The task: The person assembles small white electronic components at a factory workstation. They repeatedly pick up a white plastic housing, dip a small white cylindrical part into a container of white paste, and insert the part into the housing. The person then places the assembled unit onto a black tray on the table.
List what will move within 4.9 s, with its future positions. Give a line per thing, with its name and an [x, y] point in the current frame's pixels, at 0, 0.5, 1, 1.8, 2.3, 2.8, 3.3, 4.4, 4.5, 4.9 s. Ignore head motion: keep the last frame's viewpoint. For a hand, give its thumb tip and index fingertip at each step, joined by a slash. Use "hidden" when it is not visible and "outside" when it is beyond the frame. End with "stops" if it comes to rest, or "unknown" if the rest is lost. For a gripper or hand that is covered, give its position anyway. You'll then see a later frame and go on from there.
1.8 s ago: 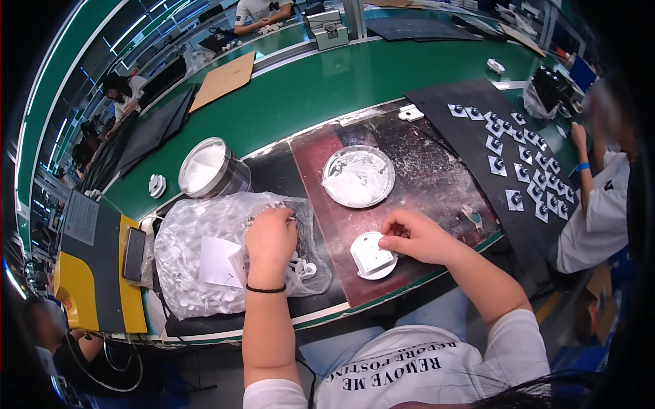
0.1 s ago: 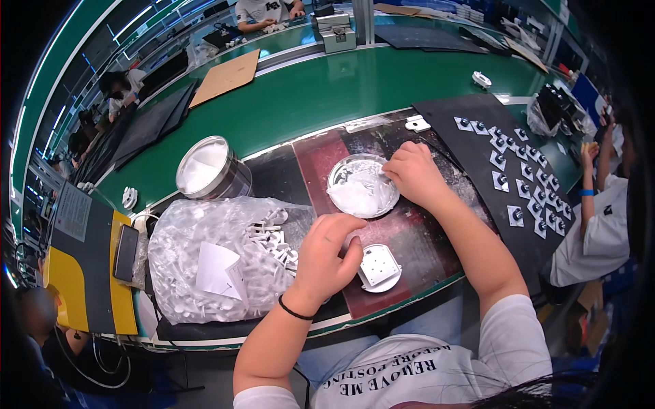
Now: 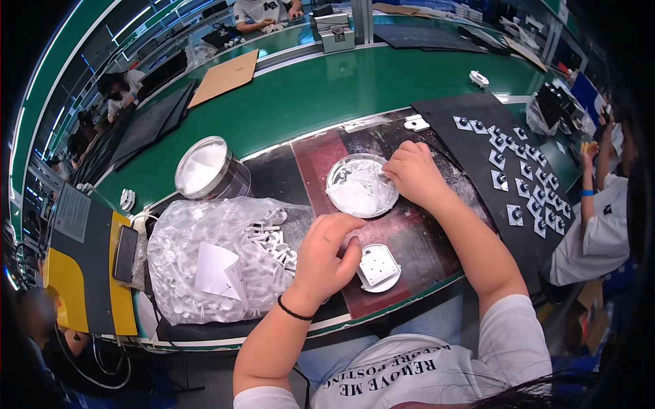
white plastic housing with square plate: [379, 268] [379, 268] [379, 268] [388, 262] [387, 262] [387, 261] [390, 261] [389, 260] [389, 259] [383, 250]
white flat-headed plastic pin: hidden [381, 164] [386, 222] [381, 234] [386, 229] [391, 230] [394, 230] [390, 237] [388, 240] [383, 226]
left hand: [353, 242]/[360, 224] [353, 241]/[359, 223] [375, 294]/[353, 203] [372, 293]/[360, 208] [381, 291]/[368, 210] [384, 289]/[372, 209] [384, 286]/[376, 209] [384, 285]/[376, 209] [383, 286]/[376, 209] [385, 276]/[366, 205]
right hand: [388, 174]/[389, 171] [389, 169]/[388, 165] [385, 237]/[378, 227] [386, 246]/[378, 236] [390, 243]/[381, 232] [397, 242]/[387, 231] [399, 244]/[388, 233] [403, 238]/[393, 230] [412, 227]/[402, 221] [403, 232]/[391, 223]

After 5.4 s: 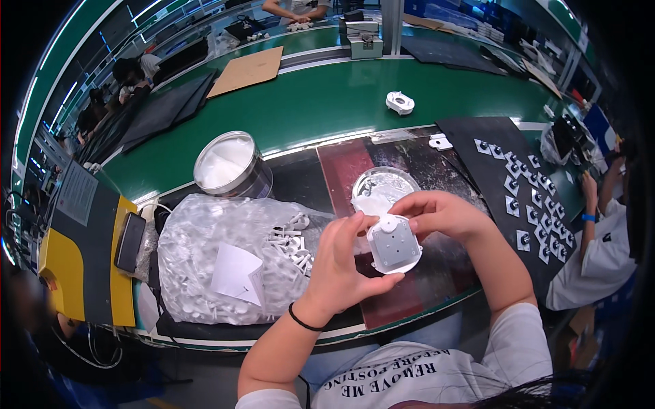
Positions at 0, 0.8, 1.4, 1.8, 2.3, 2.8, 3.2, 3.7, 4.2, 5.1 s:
white plastic housing with square plate: [394, 246] [316, 114] [295, 135] stops
white plastic housing: [399, 102] [399, 102] [360, 102] [407, 241] [428, 285] [430, 283] [428, 281] [427, 282] [425, 282] [420, 287]
white flat-headed plastic pin: [388, 222] [319, 98] [298, 121] [298, 121] [298, 121] [298, 121] [298, 121] [298, 121] hidden hidden
square plate with black lens: [524, 240] [524, 240] [524, 240] [524, 240] [524, 240] [521, 240] [507, 246] [504, 241] [503, 240] [418, 282]
left hand: [393, 276]/[362, 209] [385, 255]/[377, 219] [375, 246]/[373, 217] [400, 271]/[384, 220] [412, 304]/[412, 250] [409, 303]/[409, 246] [410, 303]/[407, 248] [410, 302]/[411, 249] [411, 301]/[413, 248] [410, 305]/[409, 234]
right hand: [408, 226]/[389, 215] [346, 110]/[347, 113] [365, 108]/[374, 102] [417, 218]/[413, 223] [477, 279]/[482, 263] [499, 265]/[513, 246] [503, 266]/[504, 251] [502, 259]/[506, 251] [502, 258]/[508, 251] [408, 270]/[409, 251]

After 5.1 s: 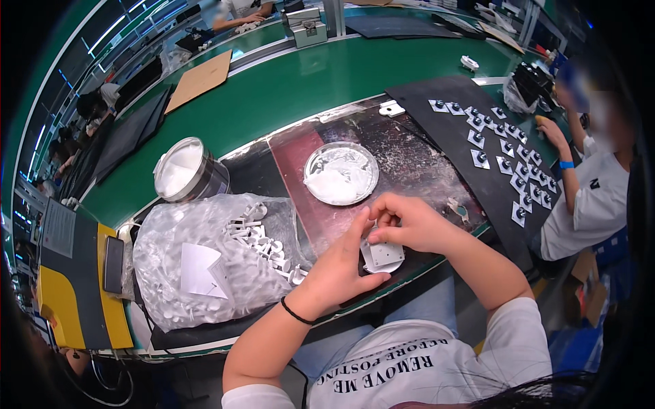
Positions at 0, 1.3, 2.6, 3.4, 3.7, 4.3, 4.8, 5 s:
white plastic housing: [381, 255] [378, 251] [366, 258] stops
white flat-headed plastic pin: hidden hidden hidden [310, 202] [363, 166] [366, 170] stops
square plate with black lens: [385, 252] [378, 251] [365, 258] stops
left hand: [385, 278]/[365, 204] [383, 278]/[362, 203] [278, 241]/[268, 240] [312, 223]/[306, 216] [329, 231]/[329, 218] [334, 235]/[337, 220] stops
right hand: [373, 241]/[371, 221] [394, 265]/[382, 255] [382, 269]/[373, 263] [316, 218]/[303, 220] [357, 183]/[350, 175] [372, 173]/[371, 169] stops

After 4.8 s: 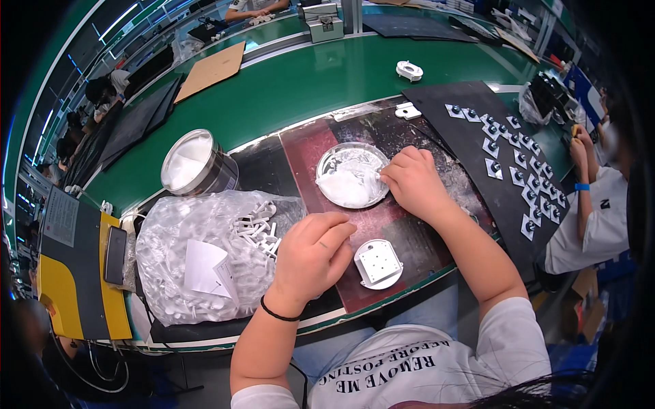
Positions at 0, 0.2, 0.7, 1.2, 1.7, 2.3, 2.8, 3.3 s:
white plastic housing: [378, 264] [378, 264] [378, 264] [378, 264] [379, 264] [379, 266] [382, 257] [357, 112]
white flat-headed plastic pin: [380, 174] [380, 173] [379, 176] [391, 180] [383, 231] [375, 243] [372, 239] [349, 91]
square plate with black lens: [379, 263] [379, 263] [379, 263] [379, 263] [379, 264] [379, 265] [384, 256] [357, 105]
left hand: [344, 241]/[350, 228] [343, 242]/[351, 228] [343, 242]/[350, 229] [350, 248]/[350, 220] [382, 290]/[363, 201] [378, 289]/[366, 202] [382, 285]/[364, 204] [341, 230]/[282, 175]
right hand: [385, 178]/[387, 176] [385, 178]/[387, 176] [385, 180]/[386, 176] [399, 184]/[394, 187] [380, 242]/[374, 232] [384, 250]/[375, 236] [405, 253]/[397, 235] [376, 107]/[374, 109]

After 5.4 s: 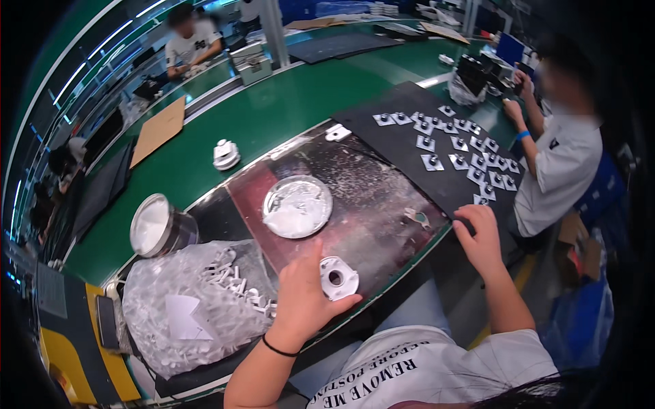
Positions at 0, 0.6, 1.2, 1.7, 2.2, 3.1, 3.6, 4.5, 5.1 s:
square plate with black lens: [481, 201] [464, 216] [407, 252] [332, 271] stops
left hand: [356, 298]/[322, 237] [350, 299]/[314, 236] [343, 300]/[311, 237] [347, 295]/[314, 234] [347, 295]/[309, 232] [346, 296]/[311, 232] [345, 297]/[312, 231] [251, 277]/[245, 260] [261, 254]/[258, 235]
right hand: [458, 225]/[459, 215] [457, 246]/[463, 225] [418, 249]/[417, 239] [344, 272]/[341, 259] [347, 274]/[343, 267] [357, 278]/[340, 275] [361, 280]/[340, 276] [378, 267]/[368, 254] [342, 252]/[331, 244]

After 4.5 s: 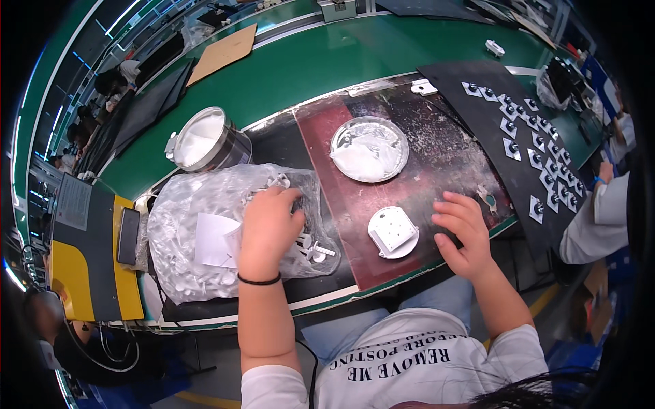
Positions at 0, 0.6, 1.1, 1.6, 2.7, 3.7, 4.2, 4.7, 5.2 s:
white plastic housing: [393, 232] [393, 232] [393, 232] [393, 232] [393, 232] [393, 232] [394, 233] [404, 232] [362, 102]
white flat-headed plastic pin: hidden hidden [346, 211] [398, 132] [393, 150] [392, 195] [390, 208] [395, 212] [353, 79]
square plate with black lens: [393, 230] [393, 230] [393, 230] [393, 230] [393, 230] [393, 230] [393, 231] [405, 230] [362, 94]
left hand: [298, 213]/[296, 194] [317, 190]/[320, 169] [357, 212]/[322, 154] [362, 208]/[329, 157] [360, 213]/[353, 167] [387, 257]/[366, 168] [386, 256]/[368, 168] [392, 260]/[380, 170] [372, 214]/[325, 155]
right hand: [437, 238]/[433, 220] [410, 210]/[402, 197] [372, 215]/[361, 204] [408, 142]/[402, 131] [406, 153]/[398, 150] [393, 207]/[385, 198] [396, 217]/[389, 202] [429, 239]/[421, 215] [381, 94]/[376, 93]

